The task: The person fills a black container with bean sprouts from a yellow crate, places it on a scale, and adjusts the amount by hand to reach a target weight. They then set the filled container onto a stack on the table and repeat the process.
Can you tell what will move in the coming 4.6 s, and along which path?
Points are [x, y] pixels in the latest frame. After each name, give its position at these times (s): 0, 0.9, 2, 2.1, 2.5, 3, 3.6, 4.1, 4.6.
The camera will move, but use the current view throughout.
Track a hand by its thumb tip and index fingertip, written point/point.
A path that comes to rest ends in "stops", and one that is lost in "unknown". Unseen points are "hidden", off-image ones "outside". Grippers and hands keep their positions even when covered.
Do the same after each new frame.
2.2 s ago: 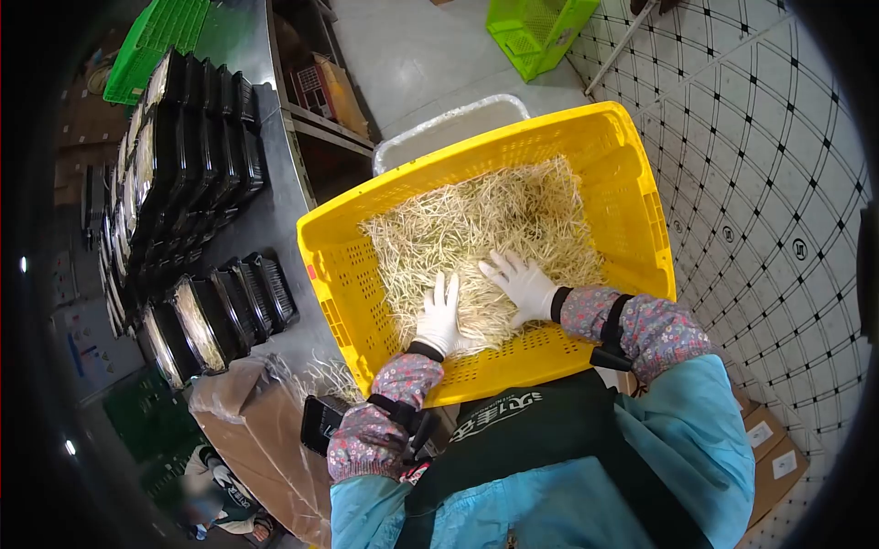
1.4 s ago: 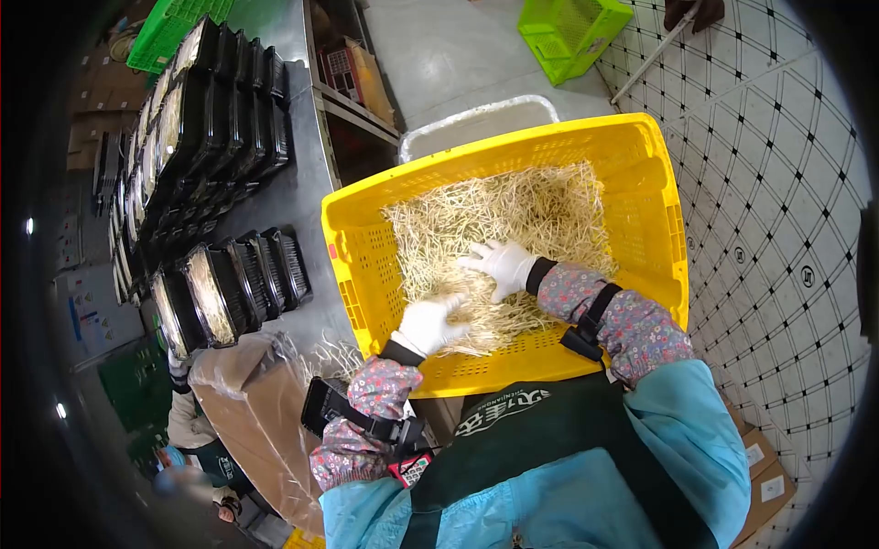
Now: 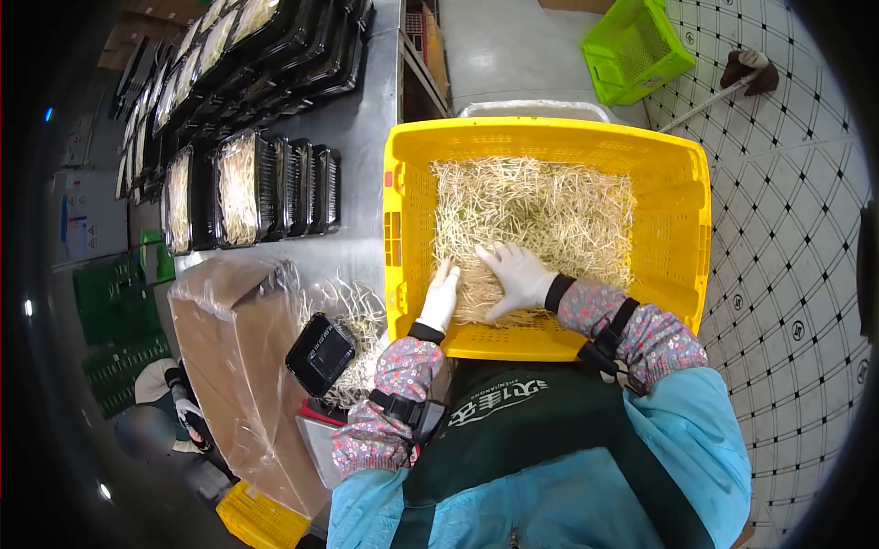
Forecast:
black plastic container: [320, 354] [324, 348] [314, 445] [317, 458] [330, 457] stops
handful of bean sprouts: [478, 288] [479, 261] [319, 444] [319, 460] [331, 453] stops
left hand: [455, 271]/[449, 261] [304, 389]/[307, 389] [316, 469]/[292, 466] [319, 484]/[302, 478] [330, 480]/[306, 479] [327, 479]/[311, 475] [324, 513]/[310, 510] [336, 512]/[322, 507] [372, 505]/[338, 513]
right hand: [490, 317]/[481, 248] [498, 278]/[489, 232] [325, 470]/[295, 459] [327, 479]/[295, 477] [347, 478]/[314, 475] [324, 451]/[314, 446] [323, 359]/[321, 350] [264, 446]/[265, 439] [309, 403]/[292, 394]

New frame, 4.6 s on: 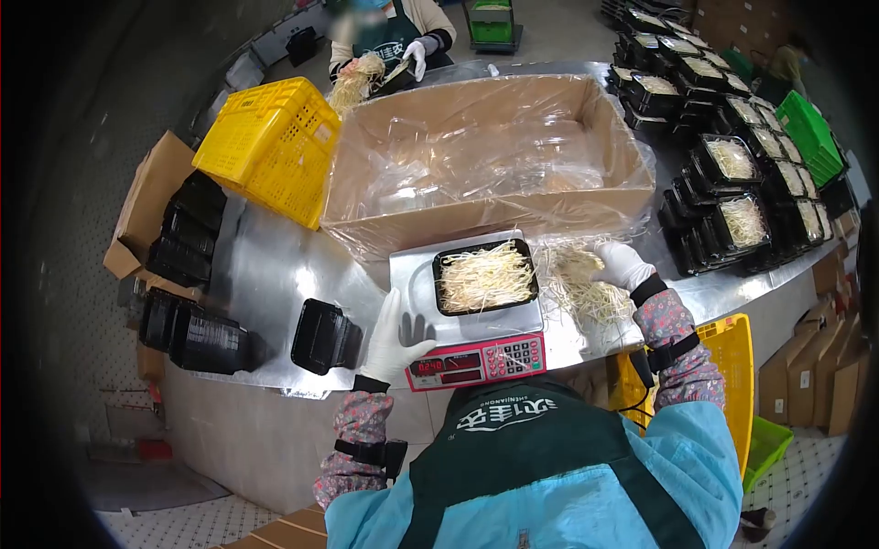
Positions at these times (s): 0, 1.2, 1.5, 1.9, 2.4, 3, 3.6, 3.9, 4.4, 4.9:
left hand: [431, 344]/[396, 292] [446, 318]/[409, 273] [441, 321]/[409, 277] [502, 294]/[492, 248] [473, 298]/[440, 242] [452, 298]/[437, 263] [496, 279]/[491, 255] [497, 271]/[492, 235] [403, 315]/[394, 296] [421, 320]/[418, 303]
right hand: [584, 268]/[583, 245] [493, 275]/[489, 257] [538, 267]/[520, 220] [531, 263]/[531, 258] [518, 240]/[517, 232] [534, 239]/[533, 217] [474, 285]/[491, 243] [526, 176]/[529, 143] [529, 164]/[513, 152] [543, 184]/[528, 145]

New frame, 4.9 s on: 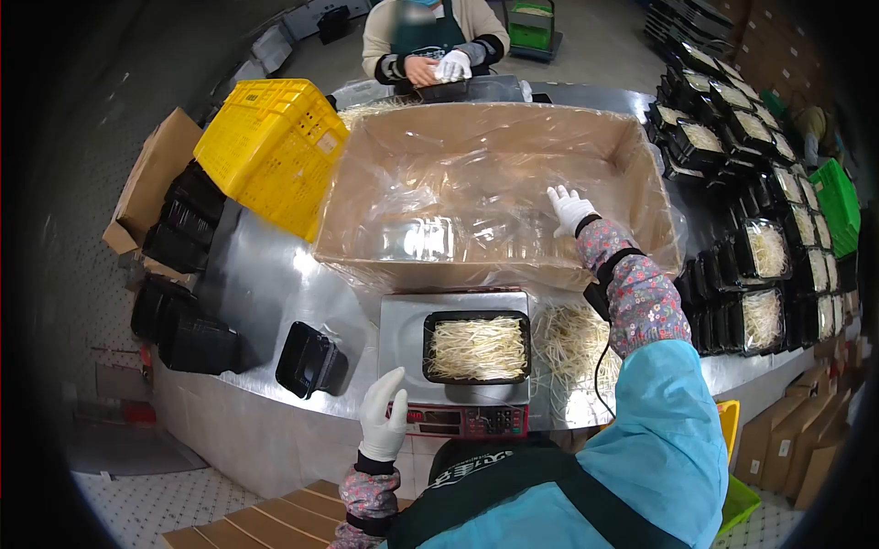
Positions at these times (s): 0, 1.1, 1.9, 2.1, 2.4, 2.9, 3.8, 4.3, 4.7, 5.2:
black plastic container: [477, 347] [477, 347] [476, 350] [477, 349] [476, 355] [469, 350] [591, 358] [779, 316] [789, 326] [785, 321]
handful of bean sprouts: [477, 347] [477, 347] [476, 349] [478, 348] [476, 355] [470, 348] [593, 357] [782, 315] [791, 322] [793, 322]
clear plastic lid: [552, 213] [470, 368] [477, 344] [479, 343] [477, 352] [470, 346] [592, 354] [782, 312] [791, 323] [787, 318]
left hand: [402, 393]/[401, 375] [401, 364]/[398, 331] [431, 320]/[435, 314] [434, 320]/[433, 314] [433, 375]/[433, 372] [427, 367]/[444, 379] [514, 379]/[522, 390] [728, 320]/[731, 309] [784, 285]/[789, 266] [779, 272]/[786, 256]
right hand: [561, 237]/[552, 190] [530, 416]/[510, 387] [515, 315]/[518, 315] [514, 315]/[519, 316] [518, 372]/[530, 369] [503, 343]/[527, 341] [621, 336]/[622, 321] [790, 332]/[791, 342] [779, 322]/[793, 309] [796, 322]/[810, 313]

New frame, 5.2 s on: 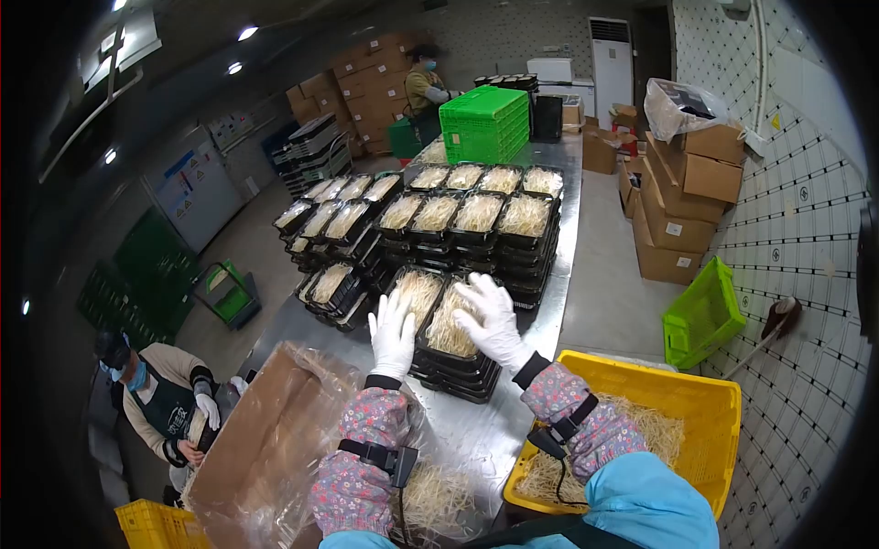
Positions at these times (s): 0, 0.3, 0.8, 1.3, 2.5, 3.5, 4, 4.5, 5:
black plastic container: [457, 327] [457, 327] [450, 311] [415, 275] [408, 263] stops
handful of bean sprouts: [455, 323] [455, 323] [449, 306] [414, 271] [406, 260] stops
clear plastic lid: [457, 321] [457, 321] [449, 306] [414, 271] [405, 259] stops
stack of filled black containers: [457, 358] [457, 358] [456, 345] [425, 308] [420, 296] stops
stack of filled black containers: [411, 325] [411, 325] [399, 321] [375, 286] stops
black plastic container: outside outside outside outside outside outside outside outside [435, 487]
left hand: [409, 316]/[404, 296] [388, 361]/[387, 371] [397, 348]/[398, 354] [380, 317]/[373, 319] [349, 417]/[363, 401] unknown
right hand: [458, 315]/[462, 286] [514, 349]/[517, 341] [483, 344]/[480, 338] [443, 310]/[454, 305] [447, 351]/[462, 344] outside outside/[444, 548] outside [717, 464]/[715, 453]

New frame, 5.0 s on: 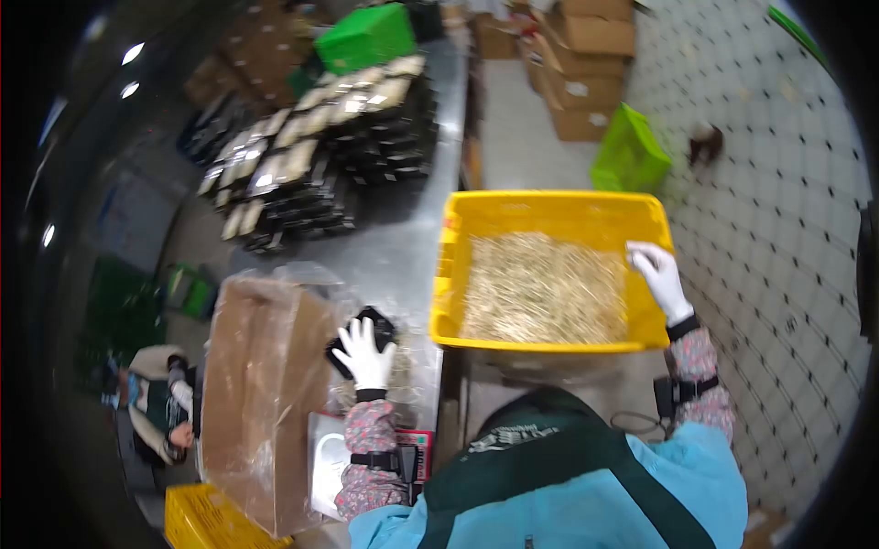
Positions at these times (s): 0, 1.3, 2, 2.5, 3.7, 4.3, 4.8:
left hand: [387, 344]/[370, 321] [494, 307]/[492, 305] [486, 292]/[485, 293] [500, 288]/[479, 282] [582, 309]/[573, 299] [589, 304]/[572, 312] [562, 238]/[561, 242]
right hand: [634, 259]/[629, 248] [598, 257]/[603, 250] [547, 262]/[540, 253] [553, 246]/[568, 245] [595, 304]/[611, 294] [589, 300]/[600, 318] [578, 239]/[577, 239]

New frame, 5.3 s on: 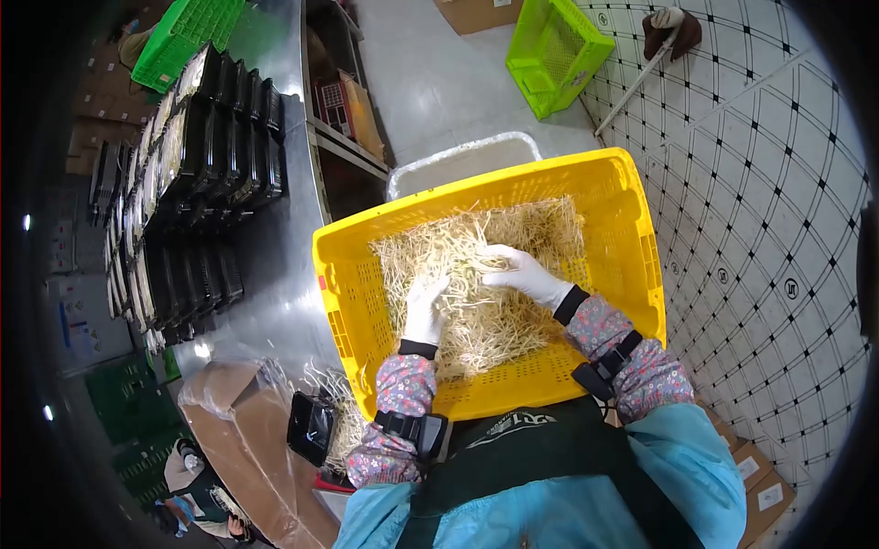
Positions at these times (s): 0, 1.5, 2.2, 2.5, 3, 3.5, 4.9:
left hand: [447, 281]/[439, 260] [456, 373]/[446, 330] [422, 373]/[422, 343] [439, 378]/[432, 327] [451, 312]/[450, 254] [427, 339]/[444, 310] [315, 445]/[307, 442]
right hand: [485, 280]/[475, 255] [485, 373]/[479, 321] [502, 293]/[499, 257] [482, 306]/[485, 246] [483, 310]/[470, 255] [494, 262]/[496, 248] [466, 354]/[454, 301]

